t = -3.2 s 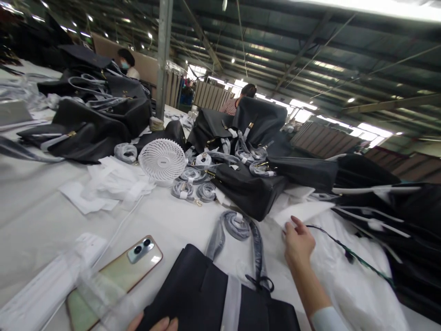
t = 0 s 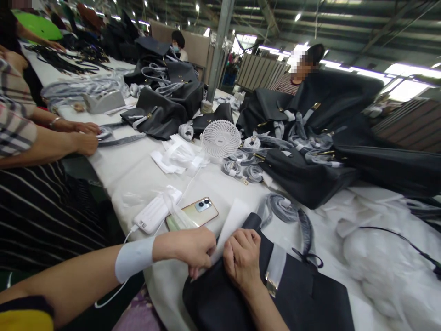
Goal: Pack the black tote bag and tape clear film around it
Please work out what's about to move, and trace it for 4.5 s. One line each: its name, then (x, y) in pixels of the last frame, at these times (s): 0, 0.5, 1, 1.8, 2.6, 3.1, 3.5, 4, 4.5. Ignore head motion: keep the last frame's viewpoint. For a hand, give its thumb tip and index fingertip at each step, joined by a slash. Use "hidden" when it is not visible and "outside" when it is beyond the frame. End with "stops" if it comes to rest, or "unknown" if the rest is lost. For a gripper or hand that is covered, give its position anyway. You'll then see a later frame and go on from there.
black tote bag: (265, 294) (268, 287) (267, 288) (270, 278) (270, 283) (269, 287) (271, 287) (265, 311) (265, 311)
white foam strip: (229, 230) (233, 223) (240, 226) (218, 253) (222, 239) (225, 230) stops
left hand: (209, 258)/(204, 267) (234, 237)/(241, 225) (239, 245)/(248, 222) (234, 247)/(234, 247) unknown
right hand: (230, 241)/(228, 251) (246, 245)/(237, 252) (249, 247)/(244, 260) (251, 243)/(243, 249) unknown

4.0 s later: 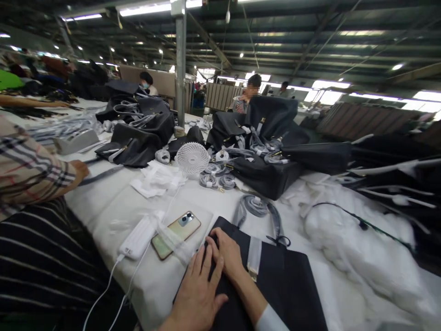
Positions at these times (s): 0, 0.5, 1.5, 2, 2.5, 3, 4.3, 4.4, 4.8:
clear film strip: (172, 241) (172, 241) outside outside outside outside outside outside outside
left hand: (219, 291)/(223, 258) (220, 294)/(219, 263) (242, 309)/(252, 286) (240, 307)/(250, 286) (242, 308)/(252, 288) (243, 308)/(253, 288) (242, 308)/(253, 288) (241, 308)/(252, 288) (247, 316)/(258, 293)
right hand: (210, 237)/(211, 239) (243, 304)/(244, 277) outside outside outside outside outside outside outside

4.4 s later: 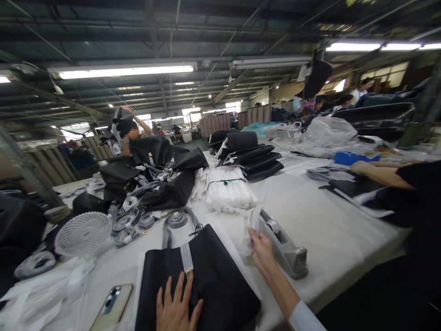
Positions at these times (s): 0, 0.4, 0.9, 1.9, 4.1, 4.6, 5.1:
clear film strip: (252, 230) (252, 230) (215, 269) (220, 260) hidden hidden (221, 268)
left hand: (192, 298)/(191, 275) (193, 298)/(192, 273) (195, 299)/(190, 275) (185, 272)/(189, 281) unknown
right hand: (249, 227)/(247, 228) (252, 221)/(254, 231) (205, 273)/(206, 280) (194, 272)/(193, 276) unknown

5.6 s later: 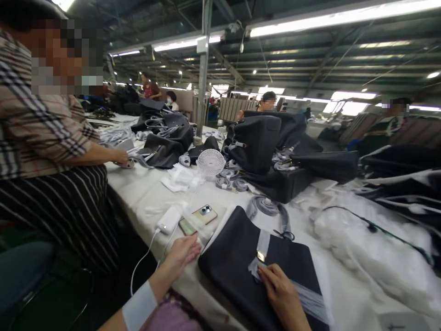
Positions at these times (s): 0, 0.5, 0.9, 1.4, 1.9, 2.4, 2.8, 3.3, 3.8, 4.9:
clear film strip: (279, 283) (259, 271) (258, 270) (264, 272) (262, 274) (267, 281) (271, 284) (279, 287) (273, 287) (307, 300)
left hand: (198, 232)/(198, 240) (215, 224)/(212, 228) (208, 205)/(214, 209) (258, 236)/(260, 241) (268, 263)/(273, 254) (265, 271)/(273, 257) (269, 277)/(274, 262) (270, 280)/(276, 262) (268, 280)/(280, 269) (286, 291)/(299, 284)
right hand: (261, 272)/(256, 270) (261, 274)/(257, 269) (261, 273)/(256, 267) (264, 272)/(257, 274) (268, 277)/(259, 280) (270, 285)/(262, 284) (291, 297)/(296, 275) (347, 330)/(325, 306) outside outside

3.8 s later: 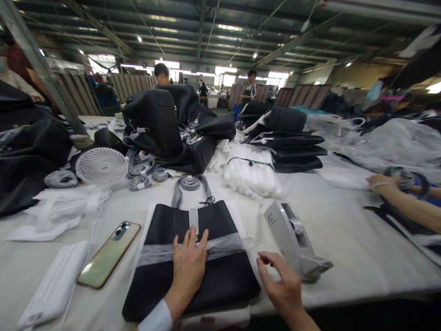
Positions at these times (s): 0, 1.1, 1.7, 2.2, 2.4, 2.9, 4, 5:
clear film strip: (207, 249) (227, 242) (236, 247) (210, 255) (199, 259) (201, 252) (195, 249) (196, 252)
left hand: (202, 246)/(208, 230) (216, 245)/(222, 232) (216, 248)/(224, 241) unknown
right hand: (261, 257)/(260, 253) (273, 232)/(265, 239) (272, 262)/(261, 283) unknown

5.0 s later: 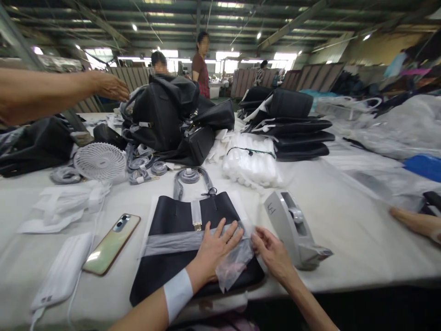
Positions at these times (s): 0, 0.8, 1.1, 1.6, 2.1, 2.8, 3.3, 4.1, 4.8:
left hand: (242, 263)/(243, 231) (257, 262)/(254, 229) (262, 262)/(257, 232) (260, 262)/(257, 233) (249, 248)/(255, 239) (218, 227)/(216, 226) (193, 206)/(198, 210) (185, 238)/(192, 227) (215, 273)/(205, 244)
right hand: (253, 238)/(251, 235) (288, 215)/(286, 228) (286, 207)/(289, 228) (250, 217)/(252, 219) (219, 206)/(226, 222) (222, 206)/(226, 220) (205, 224)/(214, 240) (200, 241)/(194, 237) (208, 243)/(196, 231)

